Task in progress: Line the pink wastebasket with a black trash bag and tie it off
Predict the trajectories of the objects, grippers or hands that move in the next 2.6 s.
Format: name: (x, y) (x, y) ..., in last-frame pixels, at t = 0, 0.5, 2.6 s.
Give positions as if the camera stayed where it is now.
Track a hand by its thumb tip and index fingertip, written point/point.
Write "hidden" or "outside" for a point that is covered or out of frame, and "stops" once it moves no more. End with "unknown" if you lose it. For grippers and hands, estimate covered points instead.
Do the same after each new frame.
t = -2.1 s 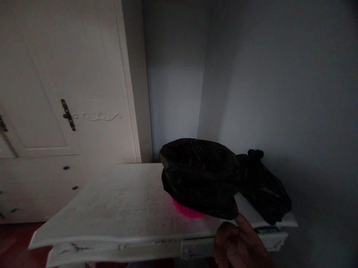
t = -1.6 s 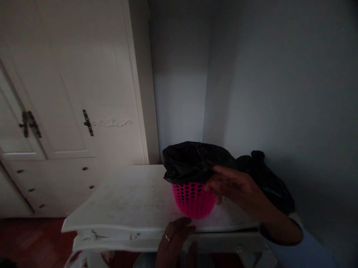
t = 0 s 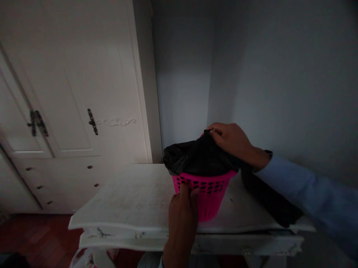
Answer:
loose black trash bag: (201, 156) (196, 139) (134, 203)
left hand: (193, 189)/(193, 191) (192, 193)/(195, 191) (98, 249)/(108, 232)
right hand: (211, 131)/(205, 132) (196, 92)/(192, 91) (86, 267)/(88, 244)

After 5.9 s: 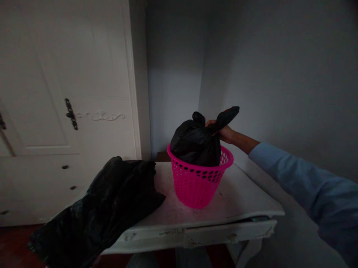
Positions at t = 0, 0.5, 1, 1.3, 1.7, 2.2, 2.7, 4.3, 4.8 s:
filled black trash bag: (197, 143) (198, 149) (208, 149) (209, 153) (207, 149) (208, 150) (203, 149) (193, 160) (215, 159)
right hand: (208, 131)/(207, 128) (206, 144)/(201, 142) (214, 150)/(202, 140) (206, 147)/(202, 147) (220, 143)/(218, 146) (212, 145)/(207, 133) (238, 137)/(237, 134) (261, 154)/(255, 159) (254, 178)/(235, 178)

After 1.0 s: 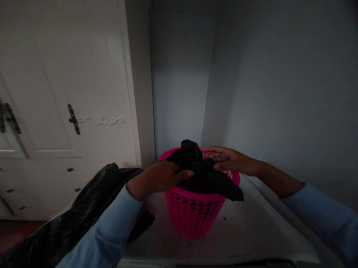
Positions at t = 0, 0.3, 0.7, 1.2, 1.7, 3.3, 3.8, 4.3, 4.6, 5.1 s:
filled black trash bag: (200, 173) (201, 178) (199, 169) (200, 170) (196, 168) (182, 183) (188, 201) (194, 181) (192, 171) (192, 176)
left hand: (192, 170)/(180, 181) (205, 166)/(197, 163) (181, 160)/(183, 160) (191, 169)/(193, 153) (150, 160)/(152, 160) unknown
right hand: (213, 169)/(199, 152) (203, 164)/(198, 162) (221, 159)/(220, 161) (211, 162)/(206, 143) (247, 151)/(246, 146) (282, 187)/(272, 197) (270, 227)/(237, 227) (220, 159)/(211, 145) (212, 144)/(209, 137) (211, 167)/(210, 176)

